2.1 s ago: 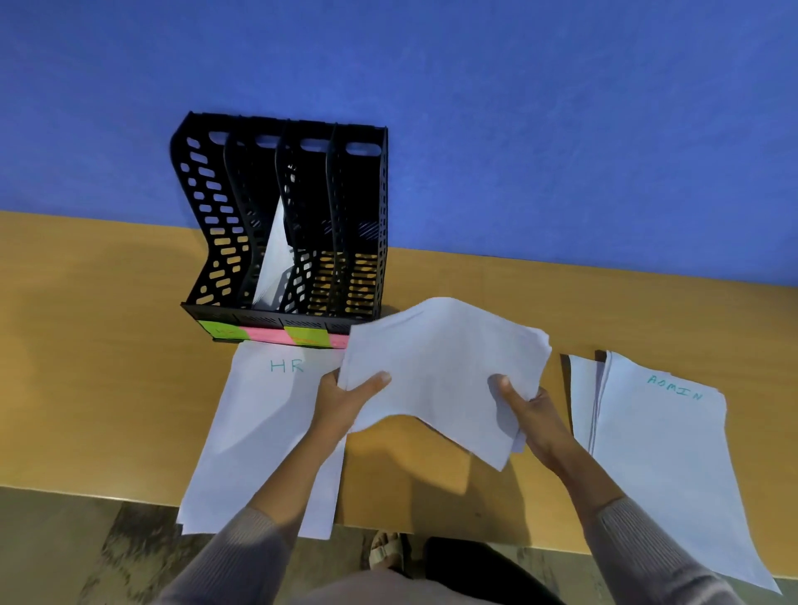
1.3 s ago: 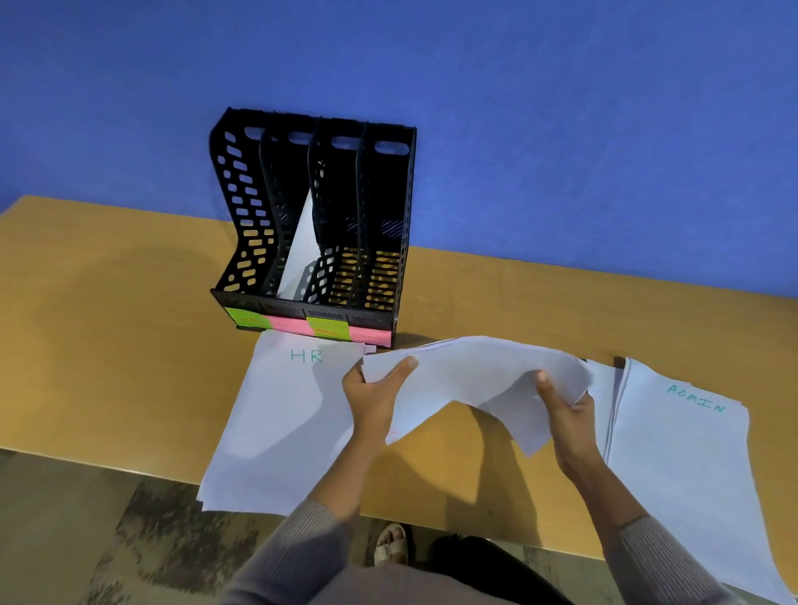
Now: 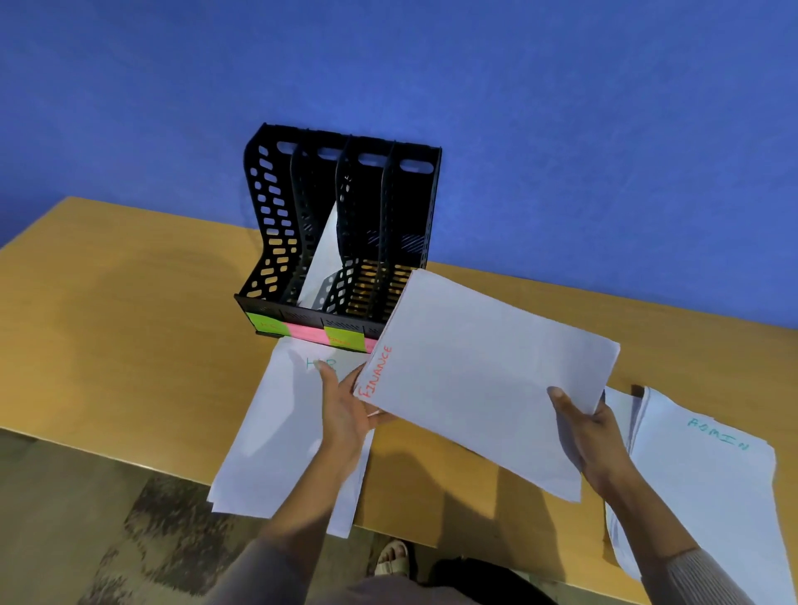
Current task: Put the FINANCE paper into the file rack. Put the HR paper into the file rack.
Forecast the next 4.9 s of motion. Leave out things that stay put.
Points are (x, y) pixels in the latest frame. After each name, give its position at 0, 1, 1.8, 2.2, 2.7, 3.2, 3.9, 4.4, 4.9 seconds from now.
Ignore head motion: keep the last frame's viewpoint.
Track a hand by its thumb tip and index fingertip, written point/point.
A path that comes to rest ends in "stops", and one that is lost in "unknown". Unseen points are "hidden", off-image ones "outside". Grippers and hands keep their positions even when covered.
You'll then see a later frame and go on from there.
white paper stack marked FINANCE: (489, 378) (326, 235) (402, 202) (382, 223) (382, 235) (375, 244) (369, 268) stops
white paper stack marked HR: (289, 434) (289, 434) (289, 434) (289, 434) (289, 434) (289, 434) (289, 434) (360, 444) (364, 453)
left hand: (323, 363)/(378, 358) (267, 277)/(261, 283) (336, 238)/(345, 211) (340, 258)/(341, 251) (332, 263)/(339, 275) (331, 269)/(329, 277) (294, 400)/(245, 399) (312, 441)/(276, 436) (315, 456)/(273, 469)
right hand: (553, 389)/(554, 381) (472, 423)/(463, 413) (506, 429)/(497, 420) (505, 433)/(495, 424) (504, 439)/(496, 430) (509, 443)/(500, 435) (499, 447)/(490, 440) (441, 499)/(440, 490) (431, 505)/(433, 482)

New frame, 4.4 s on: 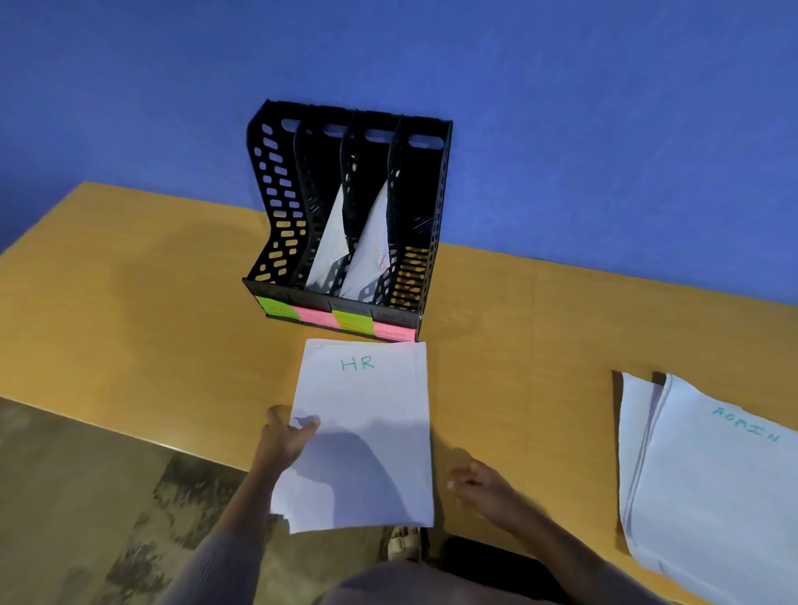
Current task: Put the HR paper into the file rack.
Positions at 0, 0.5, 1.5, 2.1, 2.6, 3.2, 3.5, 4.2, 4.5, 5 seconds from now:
white paper stack marked HR: (359, 433) (364, 442) (419, 437) (423, 416) (422, 384) (433, 397) (431, 404) (398, 355) (334, 328) (136, 141)
left hand: (320, 424)/(286, 418) (323, 439)/(284, 450) (387, 469)/(372, 474) (370, 401)/(367, 395) (365, 390)/(357, 382) (385, 394)/(369, 387) (360, 370)/(344, 367) (383, 383)/(361, 357) (326, 350)/(318, 338) (140, 184)/(146, 213)
right hand: (449, 484)/(448, 475) (438, 490)/(441, 467) (464, 457)/(460, 450) (480, 409)/(476, 401) (492, 390)/(483, 384) (499, 401)/(500, 385) (501, 393)/(495, 397) (464, 392)/(460, 376) (440, 401)/(433, 393) (457, 417)/(458, 405)

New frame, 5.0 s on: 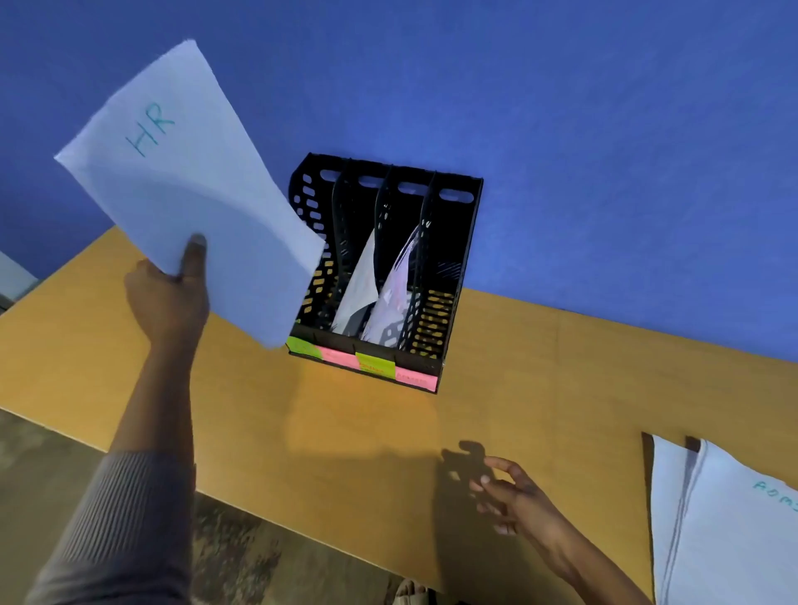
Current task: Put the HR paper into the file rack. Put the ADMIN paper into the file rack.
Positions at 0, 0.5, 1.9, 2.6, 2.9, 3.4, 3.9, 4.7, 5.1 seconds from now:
white paper stack marked HR: (199, 200) (292, 205) (317, 283) stops
white paper stack marked ADMIN: (736, 540) (736, 540) (736, 540) (736, 540) (736, 540) (767, 581) (740, 573) (640, 533) (582, 513)
left hand: (195, 235)/(194, 258) (268, 226)/(256, 267) (350, 323)/(336, 319) (475, 473)/(479, 428) (480, 472)/(485, 422) (493, 469)/(489, 428) (490, 472)/(490, 429) (481, 468)/(475, 434) (495, 475)/(489, 438)
right hand: (480, 475)/(481, 462) (498, 472)/(496, 461) (488, 481)/(505, 433) (596, 493)/(633, 460) (637, 517)/(658, 490) (625, 520)/(637, 489) (746, 588)/outside (707, 561)/outside (661, 546)/(740, 549)

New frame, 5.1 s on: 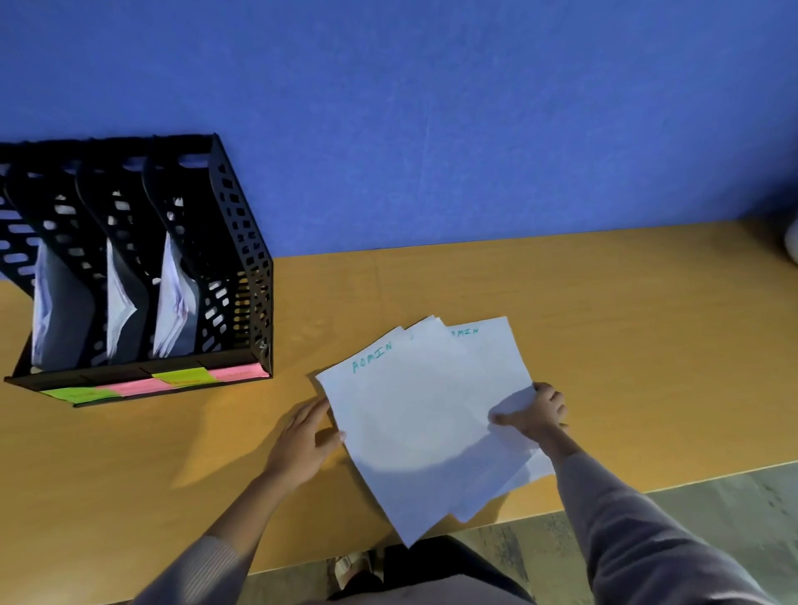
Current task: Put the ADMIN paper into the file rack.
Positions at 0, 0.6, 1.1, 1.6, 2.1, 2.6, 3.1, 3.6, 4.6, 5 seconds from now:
white paper stack marked ADMIN: (430, 422) (364, 430) (385, 426) (390, 408) (383, 378) (361, 376) (362, 374) (359, 369) (362, 396) (282, 384)
left hand: (342, 429)/(331, 397) (333, 416)/(290, 424) (335, 394)/(299, 359) (334, 396)/(293, 362) (320, 385)/(312, 369) (295, 385)/(292, 385) (277, 373)/(281, 374) (303, 382)/(293, 379) (292, 403)/(290, 399) (219, 385)/(219, 405)
right hand: (489, 417)/(540, 392) (393, 391)/(415, 369) (451, 410)/(497, 418) (430, 429)/(428, 421) (440, 380)/(445, 363) (431, 364)/(426, 355) (450, 348)/(428, 352) (427, 369)/(418, 375) (425, 386)/(421, 386) (424, 376)/(405, 391)

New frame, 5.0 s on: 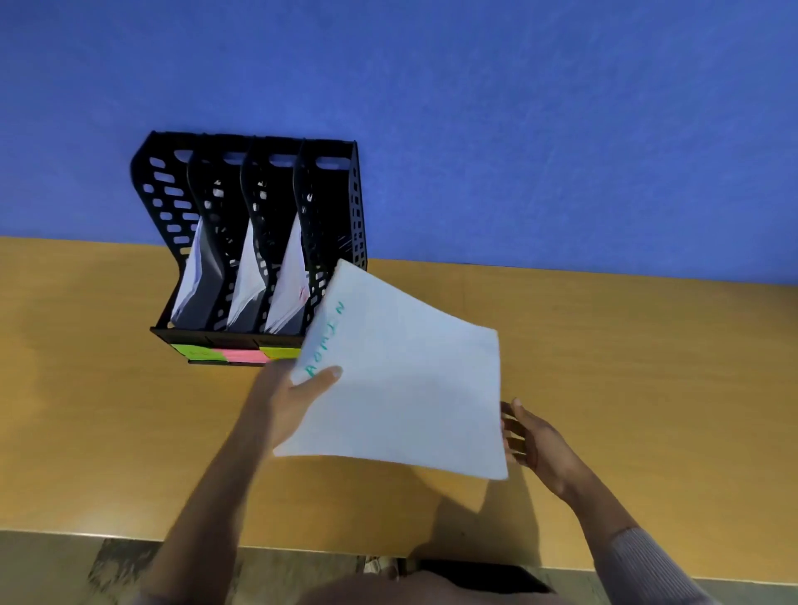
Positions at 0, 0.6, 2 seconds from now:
white paper stack marked ADMIN: (401, 380) (223, 247) (329, 273)
left hand: (336, 370)/(331, 388) (161, 230)/(127, 275) (308, 243)/(299, 227)
right hand: (512, 399)/(488, 410) (495, 421)/(484, 427) (454, 440)/(470, 398)

